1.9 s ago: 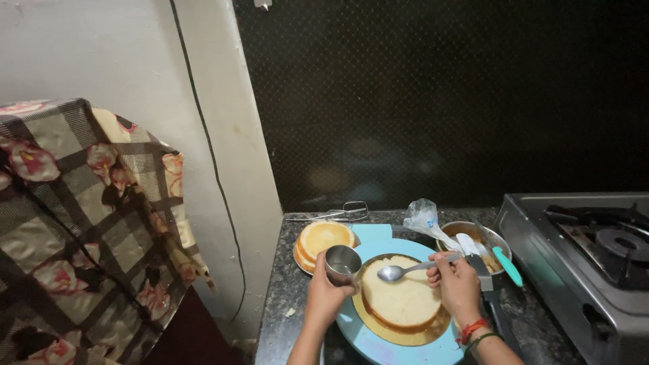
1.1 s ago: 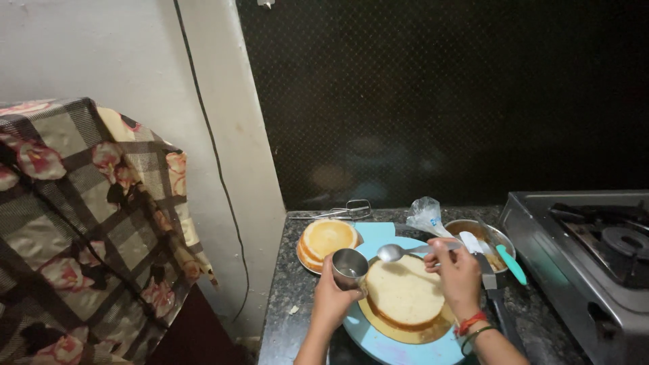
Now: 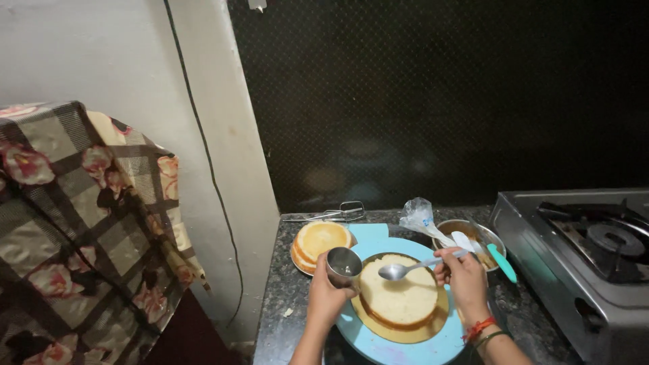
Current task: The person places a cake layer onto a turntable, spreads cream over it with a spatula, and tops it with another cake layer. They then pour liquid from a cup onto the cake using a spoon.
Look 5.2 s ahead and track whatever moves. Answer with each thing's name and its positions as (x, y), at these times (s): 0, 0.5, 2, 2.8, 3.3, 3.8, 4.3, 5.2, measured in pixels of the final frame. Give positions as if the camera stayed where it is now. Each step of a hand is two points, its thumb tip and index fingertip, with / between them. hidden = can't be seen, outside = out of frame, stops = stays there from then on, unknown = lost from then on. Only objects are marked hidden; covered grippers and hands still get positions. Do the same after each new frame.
small steel cup: (343, 267) (342, 263) (341, 270) (362, 273) (357, 272) (348, 269) stops
metal spoon: (418, 266) (416, 273) (416, 269) (390, 264) (401, 256) (412, 256) (418, 273) (407, 269)
left hand: (358, 292)/(335, 253) (356, 287)/(337, 249) (356, 295)/(337, 258) (366, 302)/(351, 254) (364, 301)/(347, 255) (361, 296)/(342, 253) (358, 288)/(338, 249) (359, 294)/(338, 254)
right hand: (446, 253)/(438, 255) (440, 262)/(433, 266) (439, 261)/(433, 262) (403, 251)/(395, 257) (426, 242)/(418, 246) (439, 245)/(430, 248) (442, 261)/(436, 264) (427, 258)/(420, 261)

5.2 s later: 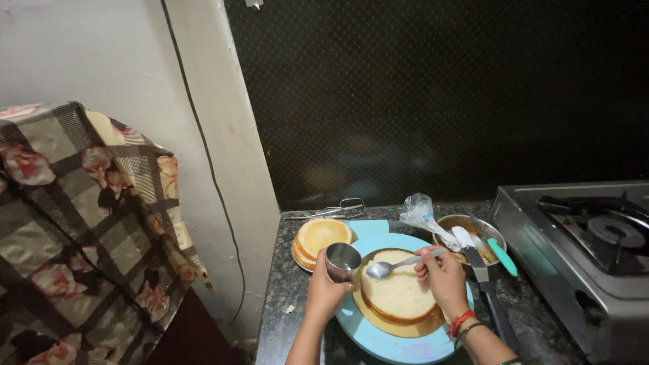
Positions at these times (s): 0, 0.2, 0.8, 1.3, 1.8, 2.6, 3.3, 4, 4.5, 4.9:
small steel cup: (342, 262) (341, 262) (341, 266) (357, 267) (345, 264) (345, 260) (347, 263) (348, 267) (355, 262) (362, 258)
metal spoon: (404, 263) (398, 261) (411, 250) (383, 259) (410, 251) (414, 263) (403, 260) (414, 259) (401, 242) (393, 249)
left hand: (356, 287)/(335, 249) (355, 288)/(335, 250) (356, 291)/(332, 251) (362, 297)/(347, 249) (358, 292)/(339, 249) (359, 286)/(340, 247) (360, 289)/(341, 249) (362, 294)/(343, 256) (363, 288)/(346, 245) (367, 286)/(352, 239)
right hand: (424, 251)/(417, 255) (418, 251)/(412, 255) (431, 244)/(426, 244) (392, 246)/(387, 251) (436, 240)/(429, 242) (436, 251)/(431, 254) (423, 249)/(416, 253) (434, 250)/(429, 252) (430, 231)/(421, 232) (414, 237)/(408, 240)

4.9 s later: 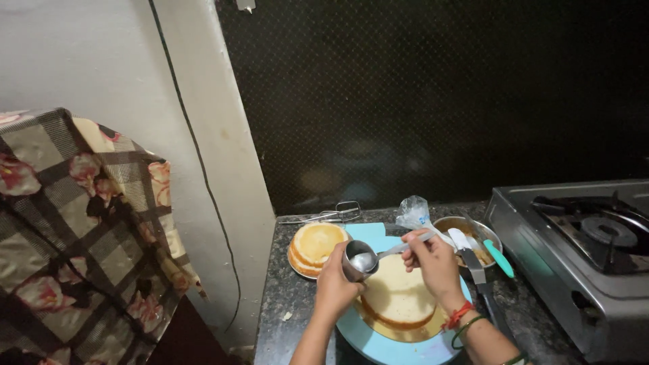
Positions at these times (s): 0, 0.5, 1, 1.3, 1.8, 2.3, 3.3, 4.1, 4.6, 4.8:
small steel cup: (359, 261) (348, 264) (339, 262) (343, 261) (345, 263) (345, 265) (344, 267) (353, 268) (349, 267) (348, 268)
metal spoon: (390, 250) (420, 262) (421, 267) (411, 266) (399, 266) (403, 257) (414, 248) (390, 251) (422, 261) (422, 266)
left hand: (365, 289)/(349, 242) (360, 290)/(339, 248) (352, 287)/(330, 250) (356, 287)/(336, 250) (357, 290)/(338, 252) stops
right hand: (411, 238)/(404, 242) (445, 251)/(437, 253) (443, 255)/(438, 259) (433, 254)/(428, 257) (419, 254)/(413, 258) (422, 249)/(417, 251) (436, 242)/(430, 242) (412, 237)/(405, 242) (447, 248)/(439, 252) (445, 254)/(439, 256)

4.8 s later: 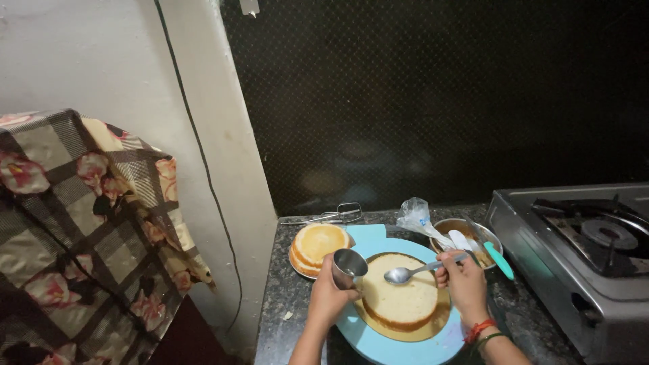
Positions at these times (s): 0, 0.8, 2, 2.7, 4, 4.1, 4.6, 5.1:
metal spoon: (423, 268) (413, 261) (397, 245) (389, 255) (410, 261) (407, 262) (405, 256) (415, 253)
right hand: (446, 256)/(440, 259) (433, 253)/(428, 256) (424, 235)/(417, 237) (412, 241)/(404, 246) (432, 252)/(427, 255) (427, 251)/(421, 254) (423, 250)/(419, 252) (430, 251)/(428, 249)

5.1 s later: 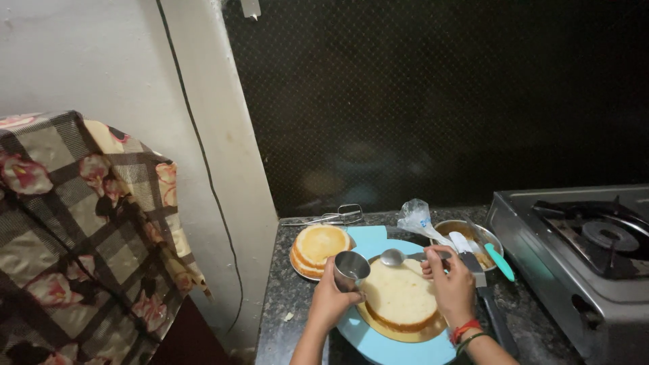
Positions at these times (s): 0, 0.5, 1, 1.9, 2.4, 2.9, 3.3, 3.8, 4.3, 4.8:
metal spoon: (416, 255) (399, 249) (372, 268) (401, 251) (427, 272) (416, 266) (404, 262) (402, 263) (407, 245) (376, 250)
right hand: (431, 253)/(428, 251) (429, 237)/(422, 239) (374, 260)/(372, 265) (429, 239)/(420, 242) (452, 263)/(446, 266) (437, 257)/(432, 261) (424, 253)/(419, 256) (420, 253)/(415, 257) (428, 235)/(420, 239) (369, 247)/(368, 253)

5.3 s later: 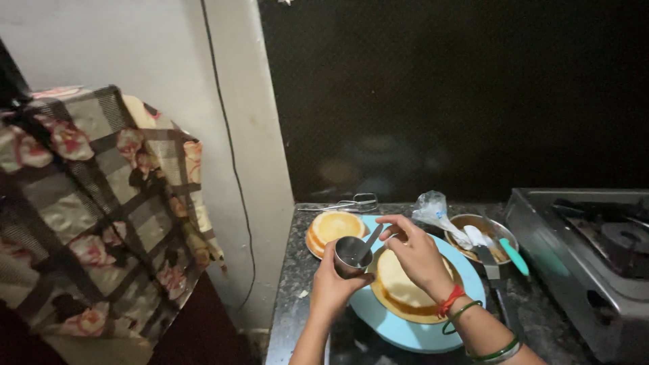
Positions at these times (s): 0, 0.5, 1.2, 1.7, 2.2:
small steel cup: (352, 257) (338, 266) (334, 277) stops
metal spoon: (370, 241) (359, 256) (349, 266) stops
left hand: (372, 277)/(346, 243) (358, 284)/(331, 253) (351, 295)/(322, 263) (360, 301)/(326, 267) (361, 291)/(317, 250)
right hand: (387, 240)/(379, 223) (391, 253)/(384, 248) (380, 262)/(380, 260) (389, 263)/(383, 258) (399, 267)/(391, 258)

